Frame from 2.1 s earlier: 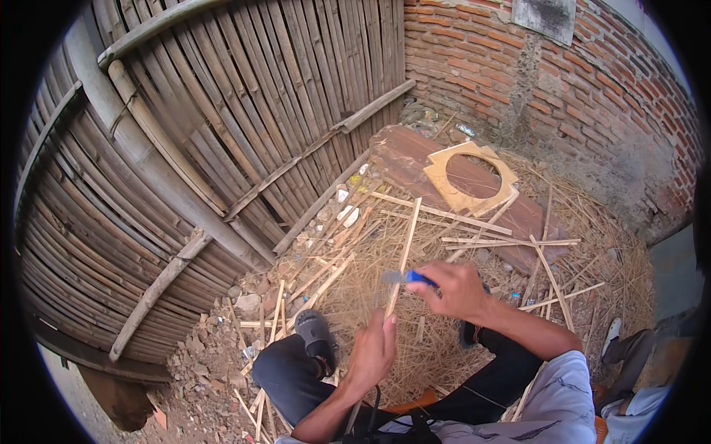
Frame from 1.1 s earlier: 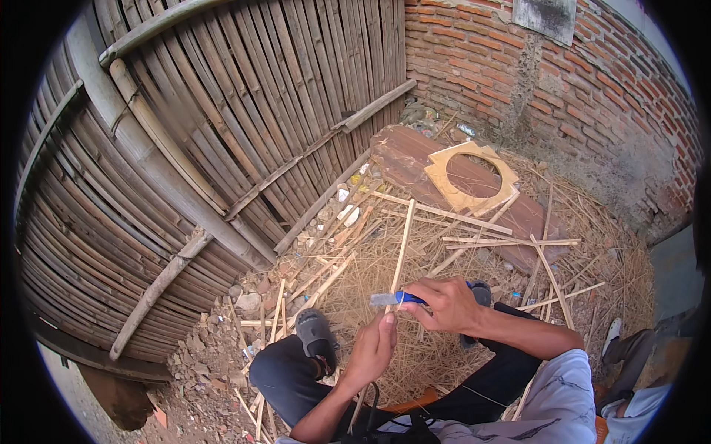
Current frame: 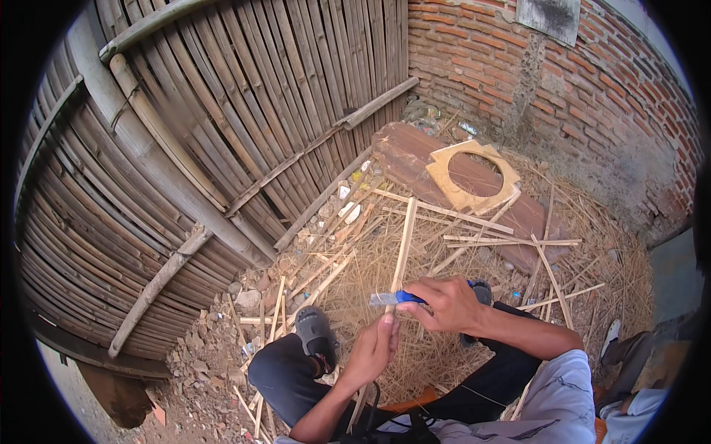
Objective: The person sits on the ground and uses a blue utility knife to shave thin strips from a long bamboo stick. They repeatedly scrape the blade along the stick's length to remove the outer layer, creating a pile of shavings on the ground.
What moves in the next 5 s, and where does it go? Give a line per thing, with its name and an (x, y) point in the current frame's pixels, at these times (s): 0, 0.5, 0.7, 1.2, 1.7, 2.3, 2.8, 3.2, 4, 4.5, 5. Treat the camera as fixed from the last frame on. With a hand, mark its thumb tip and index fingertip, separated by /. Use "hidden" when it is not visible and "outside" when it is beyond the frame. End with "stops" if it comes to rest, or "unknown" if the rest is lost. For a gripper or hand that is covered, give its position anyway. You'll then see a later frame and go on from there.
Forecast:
long bamboo stick: (394, 289) (415, 302) (393, 296) (388, 296) (390, 301) (397, 301) (393, 301) (406, 304) (396, 300) (401, 298) (399, 291)
blue utility knife: (408, 297) (489, 198) (458, 274) (441, 257) (408, 292) (421, 290) (413, 287) (490, 198) (429, 256) (491, 205) (416, 299)
left hand: (386, 316)/(395, 336) (398, 328)/(398, 353) (382, 316)/(389, 343) (378, 314)/(387, 340) (382, 314)/(389, 342) (389, 317)/(394, 344) (390, 320)/(392, 333) (397, 330)/(397, 341) (393, 325)/(388, 332) (393, 325)/(392, 336) (395, 322)/(394, 327)
right hand: (403, 309)/(409, 295) (474, 200)/(479, 203) (456, 276)/(455, 259) (431, 265)/(435, 252) (405, 297)/(410, 281) (416, 297)/(421, 284) (407, 299)/(413, 283) (474, 202)/(479, 200) (422, 267)/(430, 254) (481, 201)/(484, 201) (409, 309)/(415, 293)

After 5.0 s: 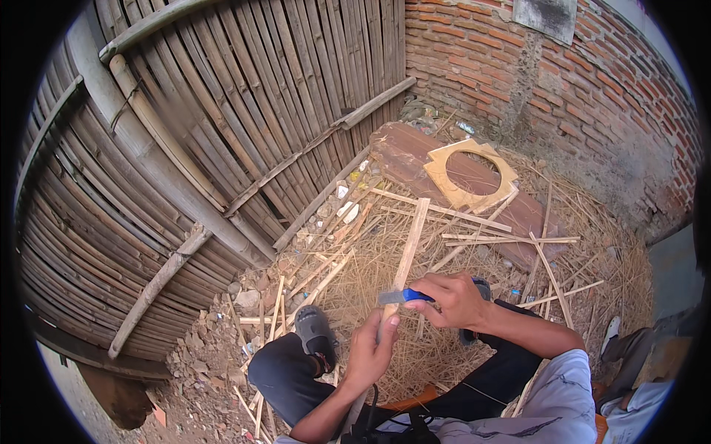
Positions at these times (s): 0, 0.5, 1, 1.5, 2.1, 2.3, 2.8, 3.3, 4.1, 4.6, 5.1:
long bamboo stick: (398, 287) (407, 303) (404, 290) (412, 305) (395, 291) (403, 302) (398, 291) (399, 296) (394, 291) (408, 301) (397, 290)
blue utility knife: (414, 295) (496, 193) (417, 299) (487, 198) (409, 298) (463, 212) (411, 298) (434, 247) (406, 300) (486, 186) (409, 298)
left hand: (394, 319)/(393, 324) (399, 327)/(396, 335) (394, 321)/(395, 330) (401, 331)/(397, 339) (391, 320)/(389, 327) (394, 328)/(391, 340) (384, 318)/(392, 343) (387, 320)/(389, 346) (381, 316)/(388, 344) (388, 325)/(393, 353) (382, 317)/(402, 334)
right hand: (408, 305)/(414, 290) (479, 199)/(483, 195) (408, 309)/(415, 294) (470, 203)/(475, 200) (405, 309)/(409, 294) (452, 219)/(457, 217) (406, 308)/(411, 292) (423, 257)/(431, 245) (404, 311)/(407, 296) (470, 189)/(473, 190) (406, 310)/(411, 294)

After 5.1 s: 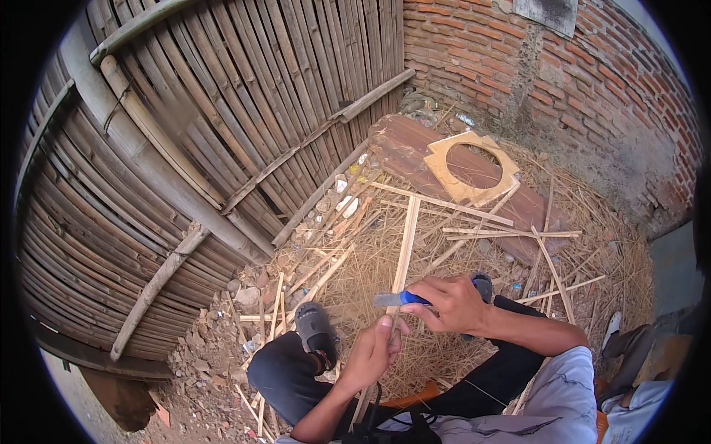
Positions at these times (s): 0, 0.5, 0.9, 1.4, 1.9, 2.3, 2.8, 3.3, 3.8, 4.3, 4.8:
long bamboo stick: (398, 289) (420, 304) (403, 288) (409, 300) (402, 288) (405, 297) (269, 282) (132, 293) (376, 259) (420, 267) (429, 272)
blue utility knife: (411, 297) (494, 184) (415, 297) (490, 191) (416, 298) (454, 225) (476, 245) (463, 232) (489, 210) (504, 212) (501, 210)
left hand: (383, 317)/(404, 333) (398, 330)/(405, 347) (388, 320)/(396, 334) (398, 330)/(399, 337) (397, 322)/(395, 324) (398, 327)/(394, 331) (263, 303)/(290, 311) (80, 376)/(101, 381) (236, 325)/(252, 338) (289, 362)/(329, 348) (309, 395)/(279, 379)
right hand: (407, 309)/(413, 292) (477, 189)/(480, 190) (409, 305)/(415, 291) (474, 197)/(479, 194) (410, 309)/(414, 293) (446, 226)/(452, 215) (472, 255)/(473, 240) (454, 240)/(455, 231) (486, 193)/(463, 190) (487, 199)/(480, 211) (489, 195)/(481, 205)

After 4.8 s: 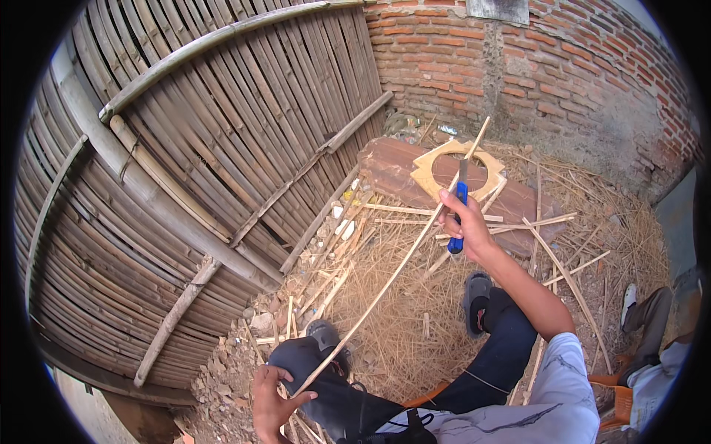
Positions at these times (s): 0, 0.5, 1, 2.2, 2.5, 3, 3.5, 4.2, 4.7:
long bamboo stick: (400, 268) (405, 250) (395, 186) (428, 204) (428, 210) (426, 225) (413, 170) (407, 167) (413, 203)
blue utility knife: (460, 203) (481, 185) (419, 277) (449, 200) (457, 190) (471, 192) (403, 296) (401, 283) (447, 220)
left hand: (312, 392)/(284, 378) (304, 388)/(291, 394) (366, 330)/(372, 345) (375, 344)/(375, 357) (365, 356)/(364, 370) (362, 359)/(359, 368) (380, 327)/(381, 329) (378, 327)/(384, 339) (368, 348)/(369, 365)
right hand: (443, 192)/(442, 203) (472, 168)/(451, 169) (408, 294)/(407, 268) (441, 206)/(447, 195) (452, 191)/(456, 182) (462, 192)/(464, 188) (396, 308)/(401, 289) (398, 286)/(406, 268) (436, 223)/(440, 212)

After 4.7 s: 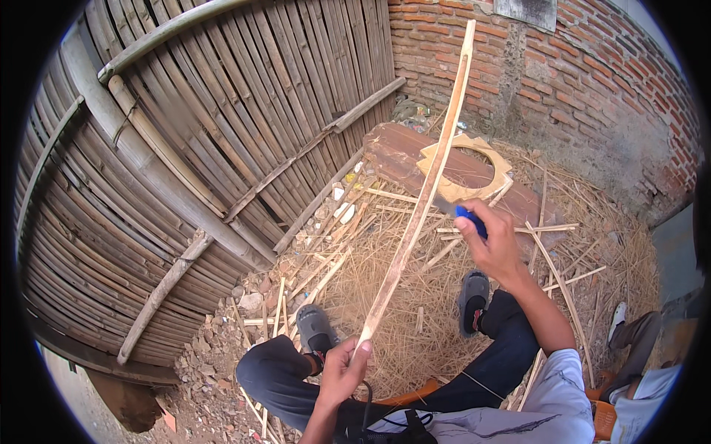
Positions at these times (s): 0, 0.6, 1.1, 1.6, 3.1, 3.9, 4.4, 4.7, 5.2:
long bamboo stick: (428, 194) (460, 181) (447, 174) (435, 168) (449, 208) (414, 236) (443, 223) (445, 222) (424, 208)
blue utility knife: (467, 216) (455, 234) (439, 256) (418, 278) (462, 224) (502, 188) (471, 229) (469, 236) (465, 242)
thin bamboo sliver: hidden hidden hidden hidden hidden hidden hidden (434, 273) (432, 291)
left hand: (367, 344)/(367, 361) (380, 322)/(376, 316) (394, 301)/(394, 301) (395, 294)/(398, 288) (372, 334)/(375, 336) (348, 349)/(348, 354) (377, 336)/(370, 337) (384, 331)/(372, 323) (402, 307)/(401, 298)
right hand: (456, 219)/(459, 208) (428, 245)/(432, 239) (424, 267)/(431, 252) (411, 290)/(417, 270) (453, 232)/(461, 218) (492, 188)/(495, 184) (450, 234)/(449, 223) (444, 241)/(444, 240) (442, 247)/(438, 244)

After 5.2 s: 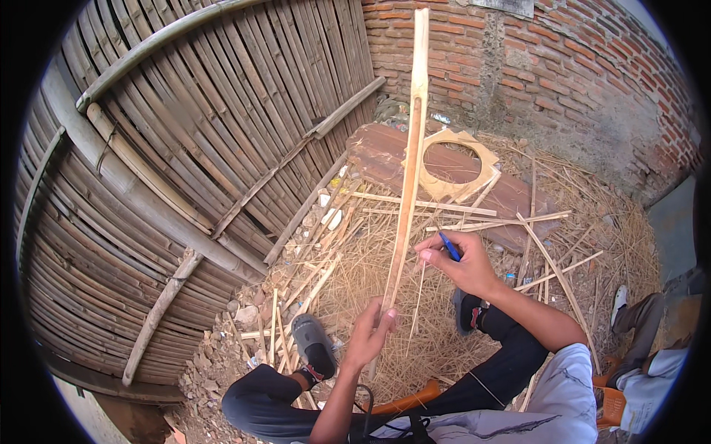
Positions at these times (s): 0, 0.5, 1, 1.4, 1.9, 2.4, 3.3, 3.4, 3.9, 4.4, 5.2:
long bamboo stick: (407, 211) (359, 222) (337, 222) (339, 216) (419, 202) (426, 214) (427, 252) (426, 252) (416, 252) (389, 244) (426, 254)
blue utility knife: (449, 245) (497, 198) (575, 177) (479, 216) (424, 263) (423, 264) (483, 188) (482, 187) (489, 185) (500, 197) (504, 180)
thin bamboo sliver: (418, 297) (465, 264) (551, 183) hidden hidden hidden hidden hidden hidden hidden hidden
left hand: (392, 313)/(390, 304) (342, 302)/(341, 304) (327, 304)/(328, 305) (328, 304)/(339, 305) (376, 304)/(390, 311) (387, 308)/(384, 313) (369, 351)/(366, 358) (369, 352)/(367, 360) (366, 344)/(354, 348) (359, 332)/(352, 335) (370, 331)/(361, 335)
right hand: (424, 253)/(420, 249) (474, 204)/(471, 203) (561, 162)/(557, 154) (465, 225)/(478, 215) (415, 277)/(421, 255) (416, 275)/(422, 258) (474, 188)/(479, 183) (473, 187)/(479, 181) (479, 183)/(484, 179) (486, 198)/(487, 197) (488, 184)/(486, 175)

